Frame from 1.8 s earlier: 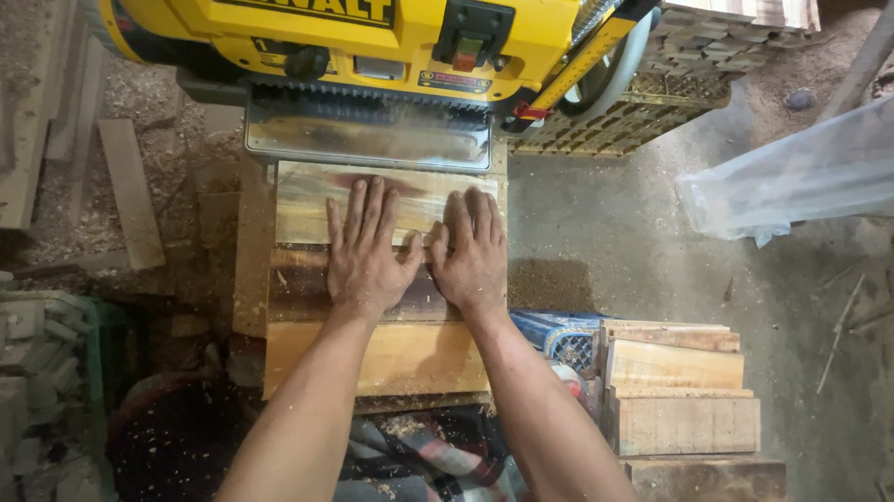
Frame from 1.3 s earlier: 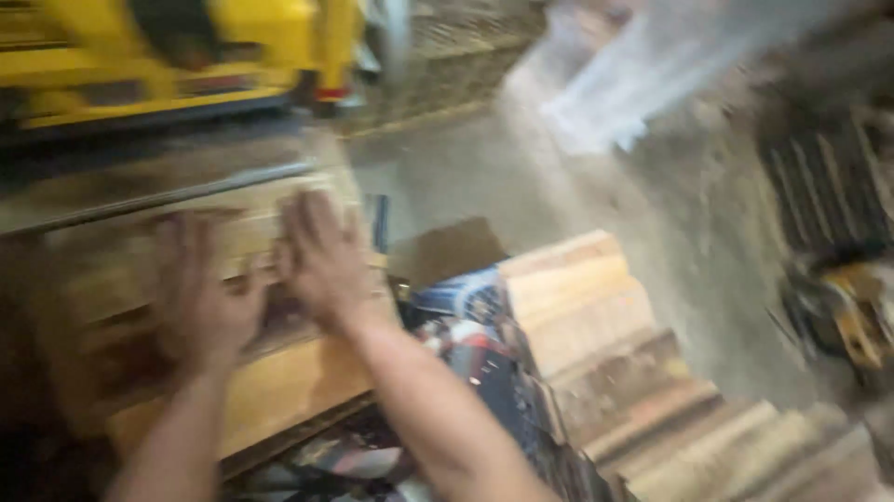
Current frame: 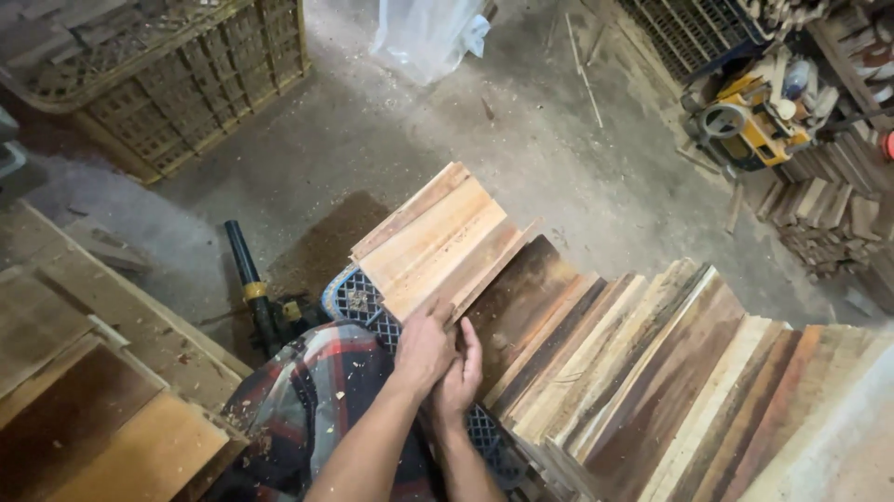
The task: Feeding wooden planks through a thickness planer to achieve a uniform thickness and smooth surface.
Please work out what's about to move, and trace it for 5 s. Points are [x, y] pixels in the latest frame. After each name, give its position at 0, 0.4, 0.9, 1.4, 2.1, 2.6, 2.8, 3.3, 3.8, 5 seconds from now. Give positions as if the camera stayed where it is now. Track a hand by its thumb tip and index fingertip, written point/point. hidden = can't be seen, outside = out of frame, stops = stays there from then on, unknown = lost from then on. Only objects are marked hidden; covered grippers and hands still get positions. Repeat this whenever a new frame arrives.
pale tan wooden plank: [479, 273] [441, 281] [403, 287] [113, 332] outside outside outside outside outside hidden
left hand: [450, 330]/[453, 322] [418, 308]/[410, 286] [390, 307]/[397, 285] [147, 438]/[100, 403] [51, 497]/outside outside outside outside outside outside
right hand: [457, 349]/[465, 323] [449, 333]/[469, 313] [452, 319]/[435, 302] [223, 396]/[227, 356] [75, 459]/[46, 416] outside outside outside outside outside

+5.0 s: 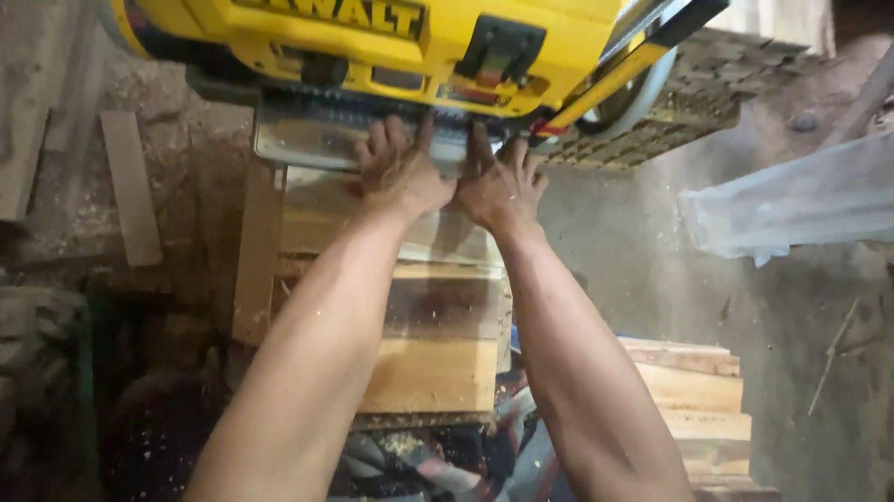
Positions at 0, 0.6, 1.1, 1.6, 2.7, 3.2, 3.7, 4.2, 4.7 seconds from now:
yellow plank with dark center stripe: [705, 445] [705, 445] [705, 445] [705, 445] [671, 430] [658, 424] [652, 414] [639, 405] [524, 340]
left hand: [464, 167]/[426, 117] [436, 247]/[422, 187] [571, 372]/[557, 318] [642, 453]/[632, 395] [695, 467]/[664, 423] [656, 459]/[638, 415] [628, 440]/[616, 397] [610, 439]/[596, 403] [493, 408]/[488, 377]
right hand: [461, 175]/[475, 125] [458, 234]/[477, 186] [567, 376]/[596, 351] [621, 482]/[652, 464] [686, 498]/[683, 476] [656, 491]/[662, 471] [648, 478]/[654, 450] [632, 483]/[641, 447] [539, 471]/[551, 409]

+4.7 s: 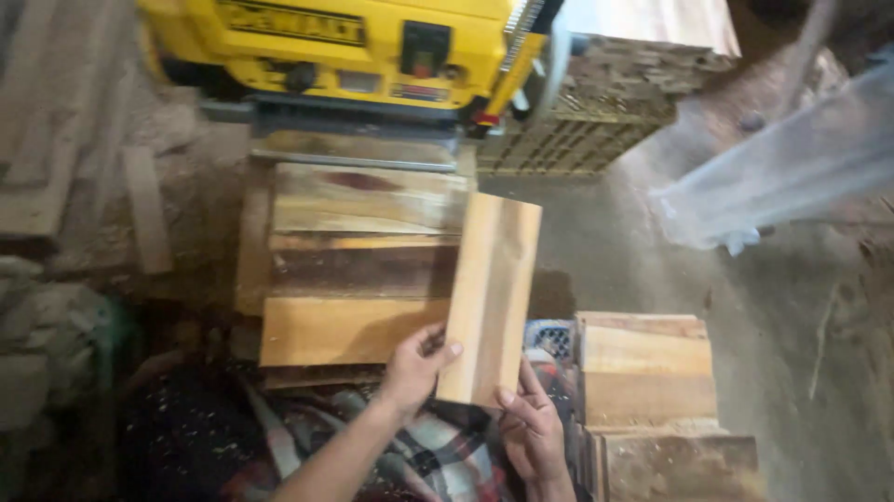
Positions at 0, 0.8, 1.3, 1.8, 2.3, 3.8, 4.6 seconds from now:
yellow plank with dark center stripe: [489, 300] [281, 328] [235, 288] [236, 283] [235, 284] [279, 274] outside
left hand: [459, 346]/[454, 326] [269, 333]/[256, 320] [216, 285]/[201, 267] [238, 284]/[195, 265] [236, 290]/[189, 289] [293, 307]/[236, 295] outside
right hand: [501, 395]/[512, 350] [304, 409]/[311, 356] [362, 367]/[366, 334] [368, 363]/[372, 331] [382, 369]/[379, 339] [262, 348]/[309, 304] outside

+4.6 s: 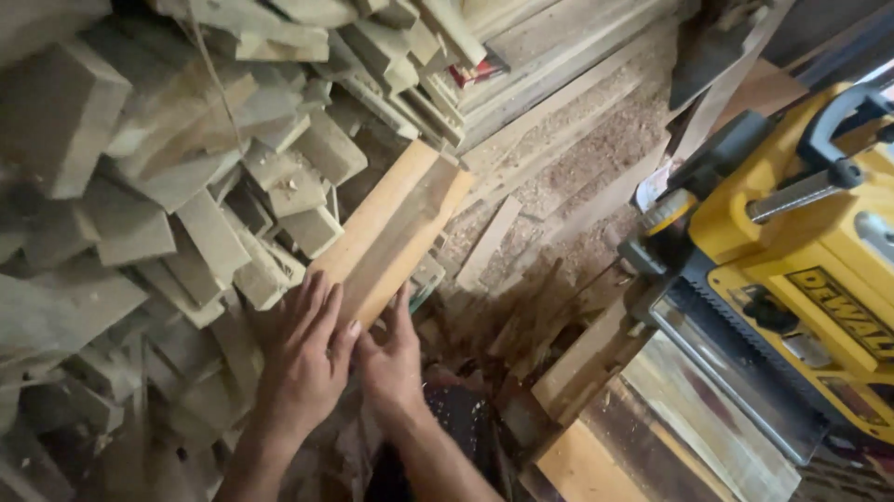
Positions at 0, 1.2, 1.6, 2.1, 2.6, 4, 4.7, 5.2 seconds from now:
yellow plank with dark center stripe: [387, 237] [411, 212] [424, 208] [443, 193] [454, 198] hidden hidden hidden
left hand: [357, 328]/[340, 284] [366, 320]/[341, 279] [349, 309]/[331, 276] [349, 296]/[344, 278] [441, 334]/[422, 308] outside outside outside/[690, 498]
right hand: [353, 321]/[402, 277] [465, 225]/[457, 216] [510, 249]/[522, 229] [509, 242]/[539, 223] [562, 329]/[560, 308] outside outside outside

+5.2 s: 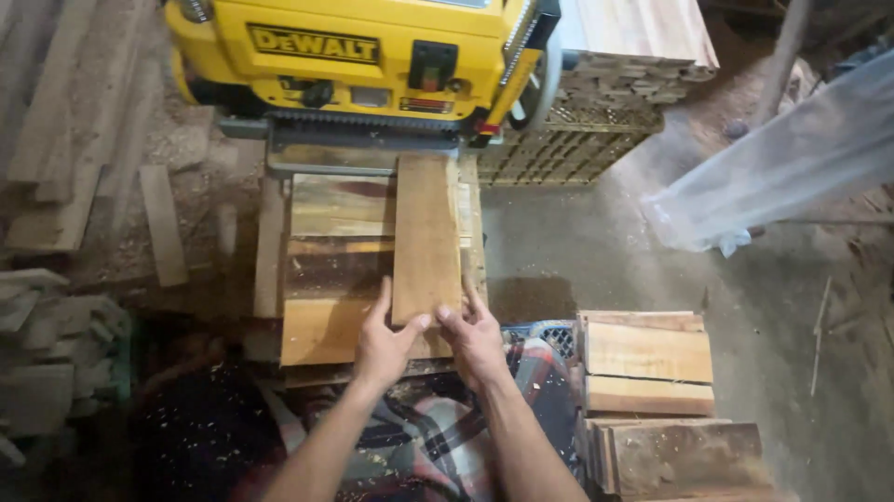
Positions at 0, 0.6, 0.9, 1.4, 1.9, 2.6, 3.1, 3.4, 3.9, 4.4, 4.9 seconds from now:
tan plank with pale rough edge: [427, 240] [414, 195] [412, 183] [411, 166] [408, 150] [411, 136] [414, 134] [413, 130] hidden hidden hidden
left hand: [426, 322]/[386, 280] [410, 285]/[385, 242] [407, 258]/[379, 213] [405, 222]/[354, 177] [401, 192]/[338, 152] [402, 186]/[341, 145] [396, 151]/[334, 134] [396, 141]/[330, 131] [402, 151]/[344, 129] [418, 202]/[391, 167] [415, 202]/[388, 161]
right hand: [435, 312]/[462, 276] [421, 273]/[444, 237] [416, 253]/[438, 221] [416, 219]/[456, 190] [411, 187]/[459, 156] [406, 165]/[453, 141] [424, 158]/[452, 160] [431, 143]/[461, 146] [417, 141]/[436, 129] [417, 190]/[434, 164] [420, 194]/[428, 166]

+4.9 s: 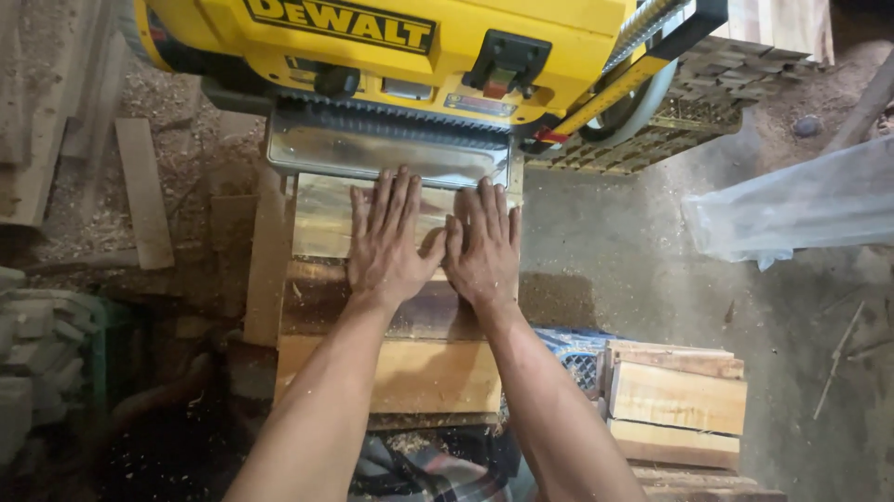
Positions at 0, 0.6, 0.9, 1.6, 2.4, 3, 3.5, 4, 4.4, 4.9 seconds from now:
light yellow rippled-grain plank: [679, 399] [679, 399] [679, 399] [679, 399] [679, 399] [679, 399] [679, 399] [676, 410] [690, 414] [690, 428]
left hand: [445, 235]/[417, 178] [444, 234]/[416, 179] [444, 233]/[416, 178] [444, 233]/[418, 178] [478, 283]/[448, 231] [669, 498]/[664, 464] [625, 413]/[644, 373] [625, 418]/[625, 382] [633, 435]/[644, 385] [690, 439]/[670, 411]
right hand: [452, 224]/[466, 188] [450, 222]/[465, 187] [451, 222]/[468, 186] [452, 222]/[468, 186] [513, 401]/[523, 367] outside [621, 444]/[636, 439] [626, 440]/[635, 440] [643, 451]/[646, 440] [659, 449]/[650, 441]

